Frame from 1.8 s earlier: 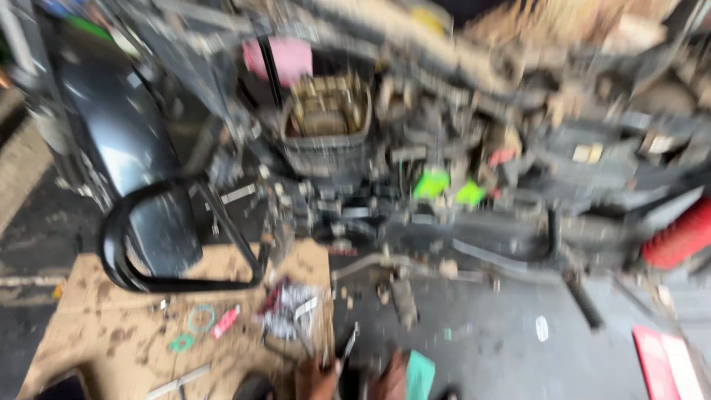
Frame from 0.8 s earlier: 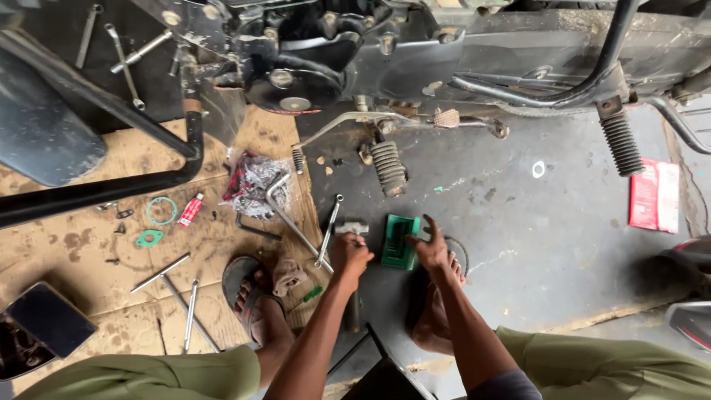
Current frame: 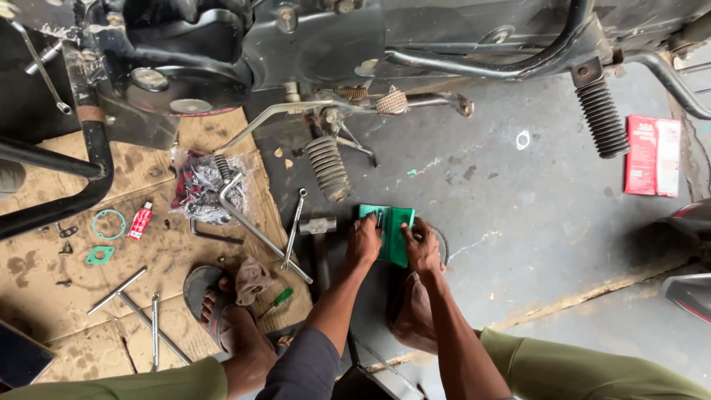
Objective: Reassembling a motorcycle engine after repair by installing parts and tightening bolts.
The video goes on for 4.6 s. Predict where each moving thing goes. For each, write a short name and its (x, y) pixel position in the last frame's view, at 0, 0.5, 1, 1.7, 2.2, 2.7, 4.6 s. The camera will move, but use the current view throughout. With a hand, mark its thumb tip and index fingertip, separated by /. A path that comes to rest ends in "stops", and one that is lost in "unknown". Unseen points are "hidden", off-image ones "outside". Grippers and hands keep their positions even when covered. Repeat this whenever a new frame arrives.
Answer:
green hex key case: (388, 233) (389, 223) (393, 218) (372, 233) (355, 239) (328, 281) (328, 281)
dirty beige rag: (252, 281) (252, 281) (252, 281) (252, 281) (224, 291) hidden hidden
left hand: (380, 229)/(375, 226) (371, 237)/(360, 225) (363, 232)/(357, 224) (300, 241)/(297, 237) (252, 267)/(240, 261) (235, 267)/(244, 269) (169, 295)/(158, 293)
right hand: (403, 225)/(410, 219) (415, 231)/(400, 201) (379, 230)/(382, 200) (383, 211)/(375, 198) (369, 211)/(357, 207) (285, 233)/(280, 229) unknown

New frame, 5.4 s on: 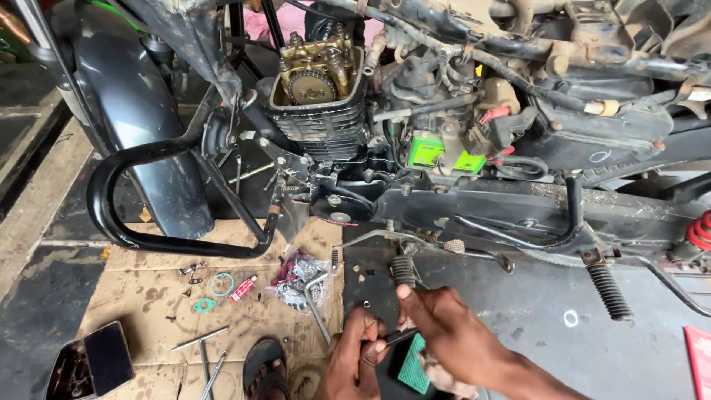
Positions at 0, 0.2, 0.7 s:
dirty beige rag: (444, 373) (439, 370) (453, 324)
large black hex key: (398, 337) (391, 346) (408, 351)
right hand: (404, 293)/(411, 325) (404, 292)/(397, 329) (460, 271)/(431, 285)

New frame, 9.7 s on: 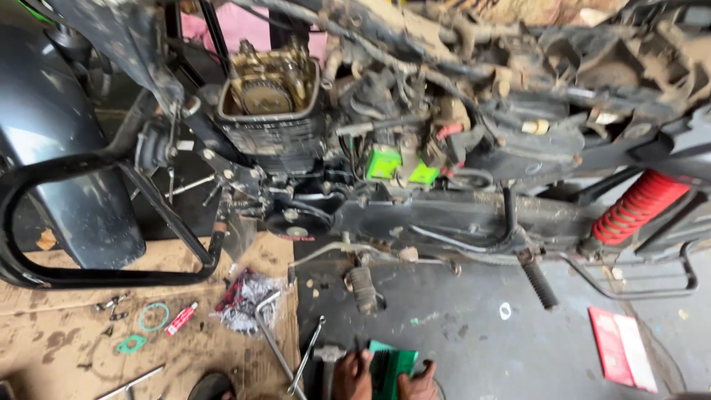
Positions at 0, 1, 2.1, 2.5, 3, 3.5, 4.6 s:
green hex key case: (391, 370) (402, 371) (403, 359) (401, 358) (408, 360) (409, 363) (386, 338)
left hand: (369, 354)/(372, 359) (387, 370)/(384, 370) (388, 380)/(382, 387) (382, 378)/(374, 388) (381, 382)/(372, 383) (375, 378)/(375, 383) (397, 399)/(387, 358)
right hand: (404, 367)/(426, 364) (421, 381)/(419, 373) (396, 387)/(401, 343) (399, 386)/(399, 343) (394, 381)/(407, 343) (397, 384)/(411, 344) (381, 333)/(393, 330)

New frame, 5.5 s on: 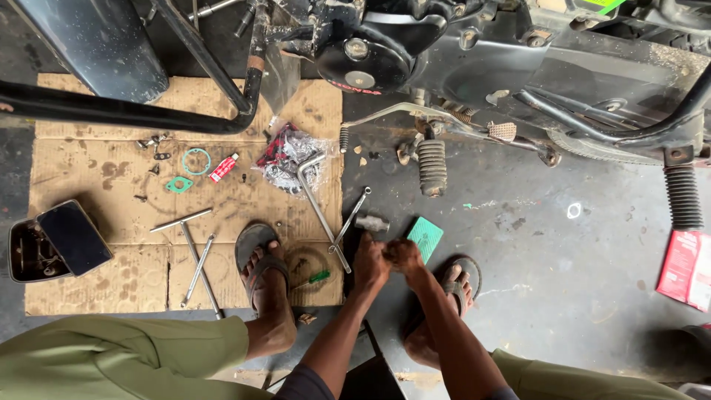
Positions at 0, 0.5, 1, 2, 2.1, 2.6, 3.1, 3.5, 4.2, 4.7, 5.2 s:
green hex key case: (423, 239) (433, 245) (438, 259) (429, 273) (429, 272) (420, 267) (405, 289) (338, 289) (57, 357) outside outside
left hand: (389, 255)/(386, 250) (420, 280)/(412, 245) (432, 282)/(416, 243) (412, 272)/(406, 262) (414, 274)/(406, 268) (403, 281)/(398, 271) (391, 293)/(378, 273) (325, 279)/(323, 270) (49, 369)/(59, 382) (122, 325)/(113, 297) (150, 355)/(140, 335)
right hand: (396, 238)/(390, 240) (417, 277)/(416, 236) (430, 284)/(421, 252) (429, 275)/(431, 258) (426, 267)/(434, 253) (418, 259)/(434, 240) (410, 266)/(416, 257) (344, 258)/(350, 248) (269, 220)/(270, 223) (149, 264)/(136, 286) (172, 265)/(155, 274)

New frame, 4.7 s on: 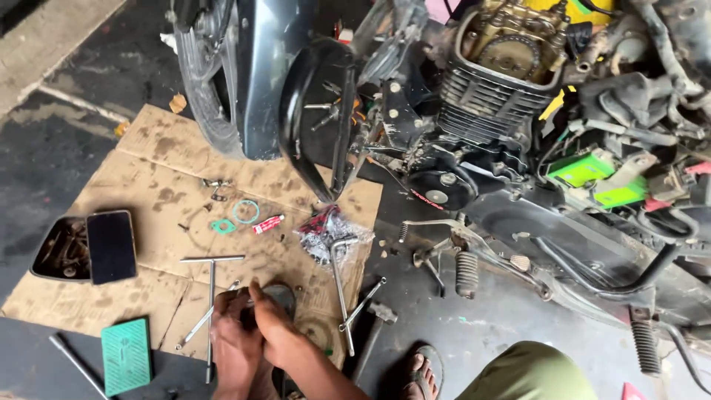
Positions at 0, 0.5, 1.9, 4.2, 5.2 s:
left hand: (250, 316)/(250, 293) (278, 337)/(279, 317) (227, 285)/(224, 295) unknown
right hand: (260, 281)/(242, 298) (285, 281)/(273, 285) (303, 303)/(294, 292) (507, 131)/(513, 125) (507, 138)/(517, 129)

